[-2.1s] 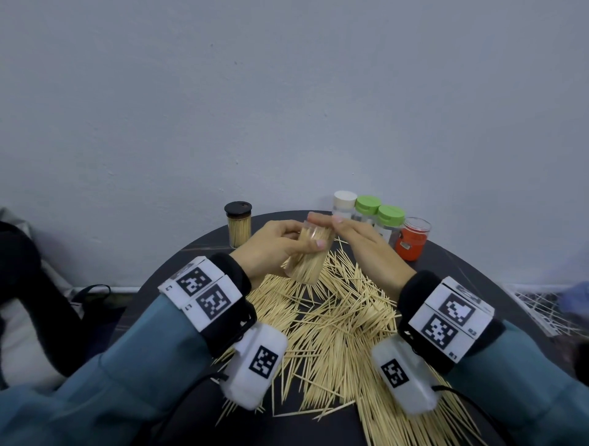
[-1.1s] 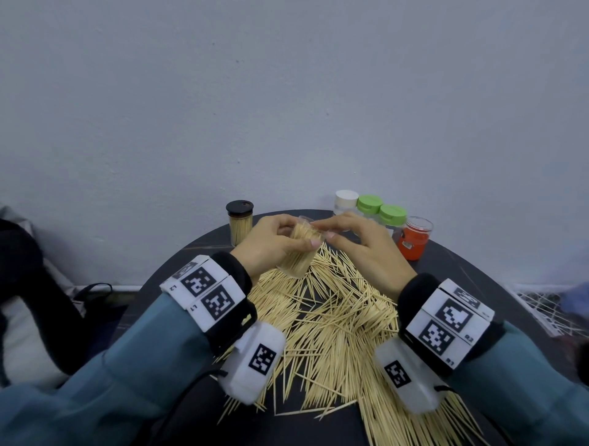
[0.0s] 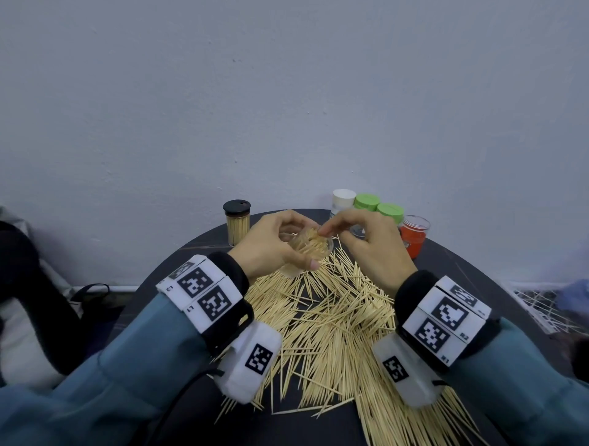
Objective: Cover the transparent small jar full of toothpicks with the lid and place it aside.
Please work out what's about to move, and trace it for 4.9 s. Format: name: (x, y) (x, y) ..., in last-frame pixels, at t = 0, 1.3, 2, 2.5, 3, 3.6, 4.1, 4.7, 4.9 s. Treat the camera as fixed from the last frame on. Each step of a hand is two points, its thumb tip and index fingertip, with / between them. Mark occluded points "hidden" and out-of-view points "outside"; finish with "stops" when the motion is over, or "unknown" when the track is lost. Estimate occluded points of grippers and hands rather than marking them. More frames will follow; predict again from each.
small transparent toothpick jar: (306, 251) (304, 249) (304, 251) (301, 245) (299, 244) (319, 277) (323, 267) stops
bunch of toothpicks: hidden hidden (349, 300) (358, 273) (355, 246) (374, 202) (352, 217) (340, 240) (332, 244)
left hand: (322, 266)/(318, 228) (319, 259)/(314, 222) (320, 262)/(315, 226) (318, 254)/(311, 219) (315, 250)/(308, 219) (338, 283)/(338, 248) (340, 259)/(341, 234) (338, 262)/(335, 236) (338, 265)/(336, 240)
right hand: (340, 230)/(318, 232) (368, 325)/(344, 295) (344, 306)/(346, 302) (347, 274)/(354, 289) (346, 239)/(342, 253) (377, 176)/(367, 184) (348, 204)/(334, 210) (349, 199)/(333, 210) (340, 209)/(321, 221)

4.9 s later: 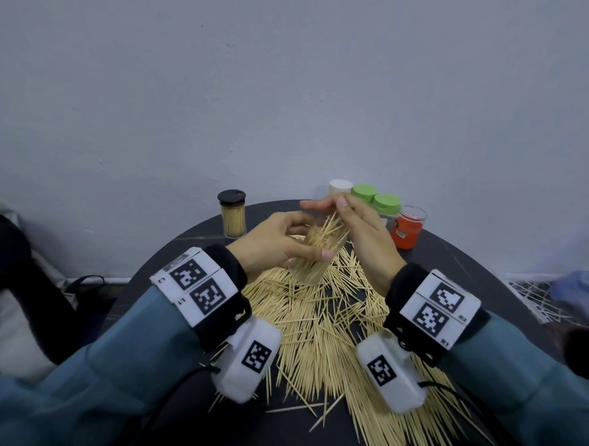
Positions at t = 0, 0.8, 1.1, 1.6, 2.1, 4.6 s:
small transparent toothpick jar: (315, 256) (306, 247) (303, 247) (306, 250) (307, 253) (276, 216)
left hand: (333, 254)/(331, 229) (323, 240)/(319, 216) (321, 244)/(315, 217) (328, 252)/(324, 223) (330, 257)/(324, 227) (292, 219)/(283, 194)
right hand: (336, 197)/(316, 210) (336, 200)/(321, 188) (321, 217)/(319, 214) (316, 230)/(319, 224) (315, 233)/(314, 228) (307, 253)/(309, 266)

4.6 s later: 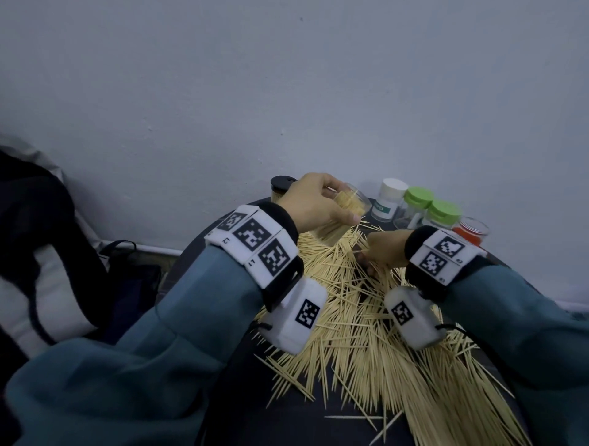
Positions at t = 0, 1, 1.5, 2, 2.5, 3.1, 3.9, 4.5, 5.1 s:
small transparent toothpick jar: (341, 213) (356, 259) (358, 260) (360, 255) (362, 257) (365, 260) (347, 235) (354, 229) (354, 241)
bunch of toothpicks: (365, 260) (422, 208) (418, 208) (389, 216) (389, 229) (377, 235) hidden hidden hidden
left hand: (361, 220)/(349, 190) (377, 266)/(379, 235) (378, 270)/(382, 237) (383, 248)/(378, 229) (385, 253)/(380, 229) (386, 251)/(381, 240) (367, 227)/(359, 212) (367, 249)/(366, 208) (370, 264)/(374, 221)
right hand: (357, 254)/(357, 267) (423, 187)/(427, 182) (411, 193)/(420, 186) (386, 206)/(367, 201) (410, 190)/(393, 195) (390, 202)/(356, 201) (402, 192)/(362, 190) (387, 201)/(372, 219) (357, 237)/(361, 233)

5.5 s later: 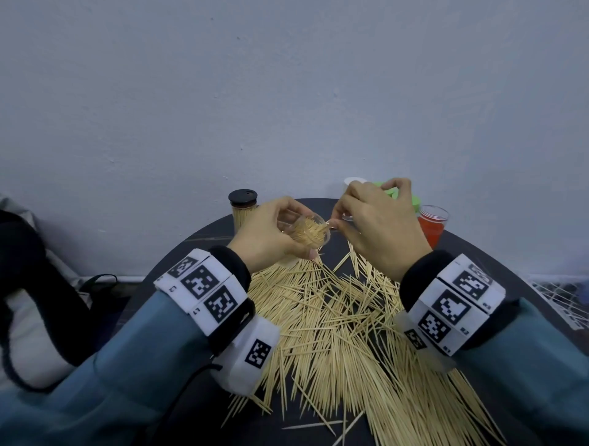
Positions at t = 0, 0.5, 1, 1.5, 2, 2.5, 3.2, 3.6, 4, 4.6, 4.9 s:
small transparent toothpick jar: (305, 239) (306, 240) (278, 218) (259, 203) (262, 205) (271, 215) (307, 251) (306, 255) (311, 253) (313, 251) (306, 245)
bunch of toothpicks: hidden hidden hidden hidden (285, 250) (318, 221) (338, 210) (333, 223) (324, 225) (316, 229) (307, 226)
left hand: (322, 258)/(315, 216) (325, 260)/(317, 219) (296, 229)/(287, 194) (277, 211)/(267, 176) (279, 214)/(270, 179) (289, 224)/(281, 190) (335, 261)/(317, 227) (342, 262)/(318, 228) (342, 256)/(314, 228) (340, 248)/(315, 225) (332, 238)/(308, 221)
right hand: (326, 216)/(334, 216) (311, 230)/(316, 235) (316, 256)/(327, 244) (273, 260)/(267, 243) (285, 260)/(283, 249) (306, 221)/(313, 220) (337, 193)/(333, 195) (334, 207)/(331, 210) (327, 193)/(319, 206) (325, 195)/(309, 187) (317, 206)/(299, 195)

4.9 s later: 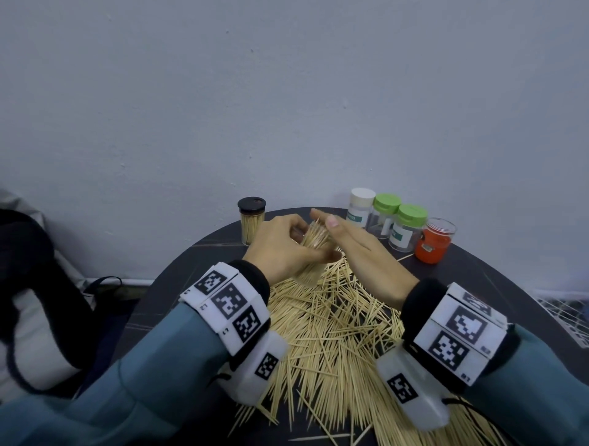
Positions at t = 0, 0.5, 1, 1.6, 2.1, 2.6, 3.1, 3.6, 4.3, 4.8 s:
small transparent toothpick jar: (315, 255) (310, 248) (308, 243) (313, 245) (313, 248) (314, 252) (316, 255) (327, 281) (327, 281) (320, 268)
a few toothpicks: hidden hidden hidden hidden hidden (354, 300) (368, 255) (353, 228) (343, 245) hidden
left hand: (341, 248)/(317, 231) (338, 246)/(314, 226) (328, 257)/(313, 223) (325, 264)/(323, 226) (325, 266)/(322, 229) (325, 270)/(324, 231) (332, 265)/(324, 230) (346, 286)/(339, 253) (345, 280)/(340, 252) (339, 263)/(327, 247)
right hand: (327, 216)/(309, 205) (328, 218)/(312, 205) (330, 218)/(314, 211) (362, 324)/(360, 294) (353, 308)/(353, 295) (346, 316)/(352, 307) (359, 260)/(362, 261) (347, 233)/(345, 227) (347, 219)/(329, 217) (332, 245)/(313, 226)

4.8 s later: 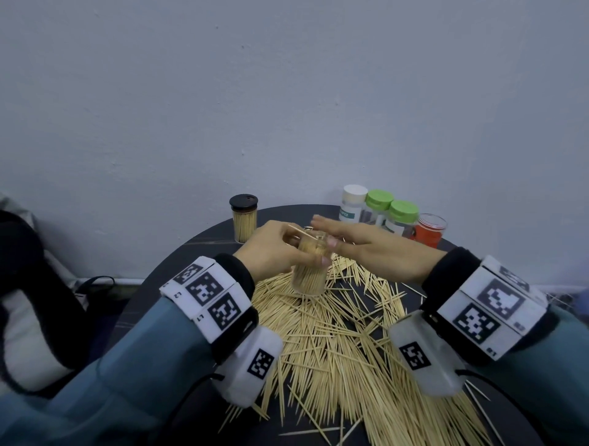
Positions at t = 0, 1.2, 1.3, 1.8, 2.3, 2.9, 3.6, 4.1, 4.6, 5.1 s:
small transparent toothpick jar: (311, 264) (319, 258) (319, 257) (320, 256) (377, 262) (408, 270) (362, 265) (352, 262) (339, 259) (350, 259)
dark round jar lid: hidden hidden hidden hidden (458, 301) (447, 262) (412, 229) (384, 235) (364, 239) (364, 243)
left hand: (330, 259)/(318, 243) (335, 253)/(325, 237) (334, 252)/(323, 235) (338, 253)/(327, 234) (401, 263)/(389, 234) (427, 262)/(433, 234) (386, 263)/(363, 221) (374, 260)/(363, 232) (365, 257)/(351, 227) (370, 259)/(361, 236)
right hand: (322, 241)/(304, 222) (324, 214)/(327, 228) (331, 203)/(323, 215) (339, 210)/(324, 228) (434, 280)/(423, 256) (434, 283)/(430, 252) (392, 229)/(385, 210) (373, 239)/(361, 215) (352, 237)/(338, 222) (350, 241)/(341, 227)

